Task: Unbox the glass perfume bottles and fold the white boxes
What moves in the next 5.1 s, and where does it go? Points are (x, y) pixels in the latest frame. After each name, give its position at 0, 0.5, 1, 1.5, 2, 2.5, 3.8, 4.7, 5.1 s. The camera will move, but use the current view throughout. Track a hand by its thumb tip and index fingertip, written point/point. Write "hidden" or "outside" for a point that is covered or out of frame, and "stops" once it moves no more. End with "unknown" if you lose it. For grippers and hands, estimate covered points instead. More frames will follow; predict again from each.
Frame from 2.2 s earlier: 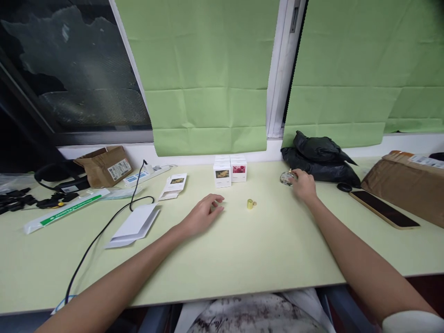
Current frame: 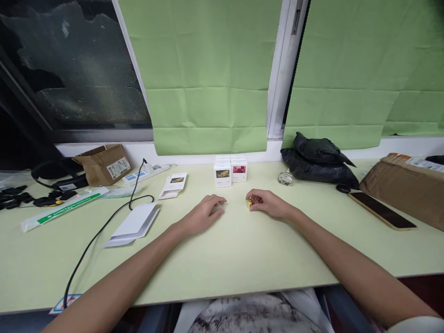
gold perfume cap: (249, 203) (281, 185) stops
white perfume box with yellow picture: (223, 176) (223, 176) (223, 176) (223, 176) (223, 176) (222, 175) (230, 202) (227, 205) (225, 205)
left hand: (224, 210)/(228, 205) (224, 210)/(227, 206) (224, 210)/(227, 208) (223, 210)/(227, 209) (220, 202)/(222, 195) (224, 183)/(213, 173) (221, 209)/(226, 203) (227, 217)/(233, 193) (234, 220)/(231, 195)
right hand: (250, 209)/(248, 202) (280, 187)/(281, 187) (284, 187)/(287, 188) (289, 185)/(287, 185) (266, 189)/(266, 191) (252, 200)/(248, 193) (242, 206)/(239, 199) (239, 208)/(237, 208) (241, 206)/(237, 207)

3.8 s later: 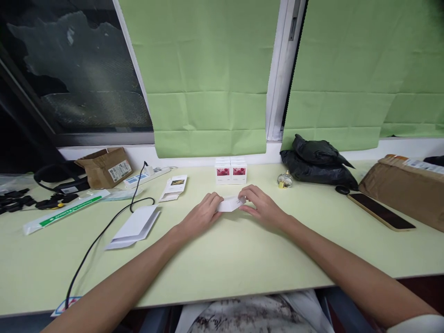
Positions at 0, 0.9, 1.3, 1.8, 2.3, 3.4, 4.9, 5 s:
white perfume box with yellow picture: (230, 203) (227, 207) (226, 207) (226, 208) (223, 205) (226, 202) (205, 186) (207, 187)
plain white inner box sleeve: hidden hidden hidden hidden hidden (241, 202) (251, 197) (251, 198)
left hand: (221, 210)/(226, 205) (227, 219)/(233, 194) (234, 222)/(231, 197) (235, 223)/(233, 200) (231, 217)/(228, 196) (233, 212)/(226, 192) (210, 188)/(204, 180) (200, 180)/(209, 180)
right hand: (242, 208)/(239, 201) (239, 210)/(237, 210) (241, 208)/(237, 208) (244, 203)/(236, 204) (241, 209)/(230, 208) (239, 200)/(237, 204) (265, 193)/(261, 190) (267, 194)/(263, 190)

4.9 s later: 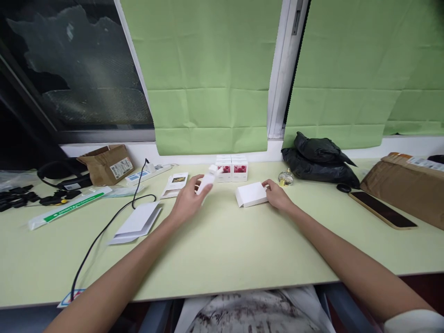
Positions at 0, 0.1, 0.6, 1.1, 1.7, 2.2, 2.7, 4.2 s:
white perfume box with yellow picture: (206, 183) (207, 184) (214, 186) (220, 188) (221, 188) (223, 188) (225, 188) (234, 190)
left hand: (210, 185)/(205, 177) (201, 177)/(210, 178) (209, 182)/(216, 178) (219, 189)/(223, 182) (219, 188)/(223, 184) (220, 188)/(222, 183) (219, 187)/(225, 185) (227, 198)/(231, 187)
right hand: (266, 191)/(262, 188) (267, 191)/(263, 187) (236, 198)/(235, 205) (240, 195)/(237, 198) (244, 203)/(238, 196) (242, 195)/(241, 191) (245, 194)/(238, 192) (245, 191)/(245, 187)

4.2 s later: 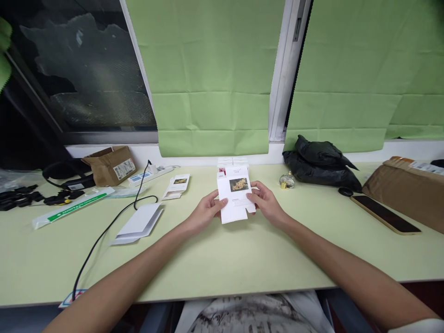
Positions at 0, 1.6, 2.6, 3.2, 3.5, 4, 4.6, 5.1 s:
white perfume box with yellow picture: (236, 192) (231, 194) (178, 181) stops
plain white inner box sleeve: (259, 193) (259, 193) (259, 193) (251, 197) (254, 201) (257, 225) (232, 203) (224, 203)
round glass perfume bottle: hidden hidden hidden hidden hidden (243, 201) (261, 186) (262, 192)
left hand: (229, 200)/(232, 189) (223, 194)/(223, 190) (177, 177)/(170, 182) (241, 208)/(233, 187) (241, 213)/(241, 197) (242, 230)/(244, 234) (228, 200)/(228, 204) (218, 195)/(215, 202)
right hand: (246, 193)/(247, 189) (243, 199)/(246, 204) (257, 185)/(256, 189) (261, 188)/(259, 187) (261, 183)/(259, 191) (242, 215)/(239, 193) (258, 191)/(262, 180) (259, 199)/(262, 188)

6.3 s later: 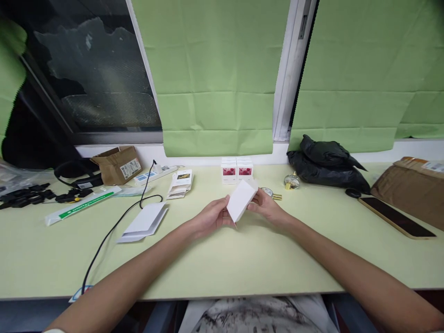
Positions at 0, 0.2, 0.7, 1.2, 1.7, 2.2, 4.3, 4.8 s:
plain white inner box sleeve: (241, 201) (241, 207) (237, 200) (242, 195) (243, 194) (242, 197) (143, 219) (145, 219)
left hand: (231, 196)/(242, 204) (239, 205)/(247, 206) (233, 200)/(238, 198) (236, 204)/(239, 202) (235, 203)/(241, 197) (233, 201)/(239, 195) (145, 209)/(138, 211) (143, 203)/(131, 204)
right hand: (247, 207)/(244, 191) (246, 204)/(252, 197) (249, 198)/(250, 191) (253, 194)/(248, 192) (252, 199)/(246, 196) (250, 202)/(247, 198) (249, 199)/(242, 207) (248, 200)/(242, 208)

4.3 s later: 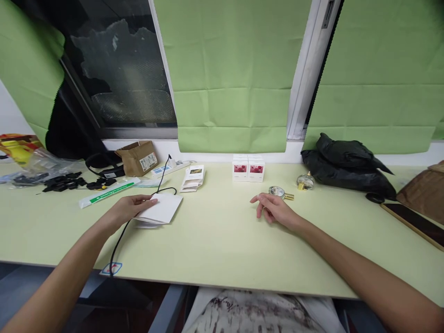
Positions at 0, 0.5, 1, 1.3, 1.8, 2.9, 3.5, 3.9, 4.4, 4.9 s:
round glass perfume bottle: (277, 192) (277, 192) (277, 192) (275, 191) (251, 205) (253, 209) (247, 207) (245, 204) stops
gold perfume cap: (289, 197) (289, 197) (277, 196) (269, 196) (258, 195) (265, 182) (267, 197) stops
tiny gold spray nozzle: hidden hidden hidden hidden hidden (258, 192) (260, 183) (260, 183) (267, 191) (274, 198)
left hand: (161, 199)/(155, 200) (159, 194)/(149, 194) (243, 205)/(243, 200) (246, 203)/(246, 198) (250, 207)/(251, 200) (254, 214)/(253, 207) (249, 211)/(248, 206) (247, 208)/(246, 201) stops
right hand: (259, 196)/(252, 204) (258, 197)/(252, 204) (272, 194)/(283, 184) (269, 196)/(279, 191) (263, 208)/(244, 200) (264, 187)/(262, 186) (269, 201)/(267, 199) (272, 186)/(266, 184) (265, 187)/(264, 188) (275, 200)/(273, 198)

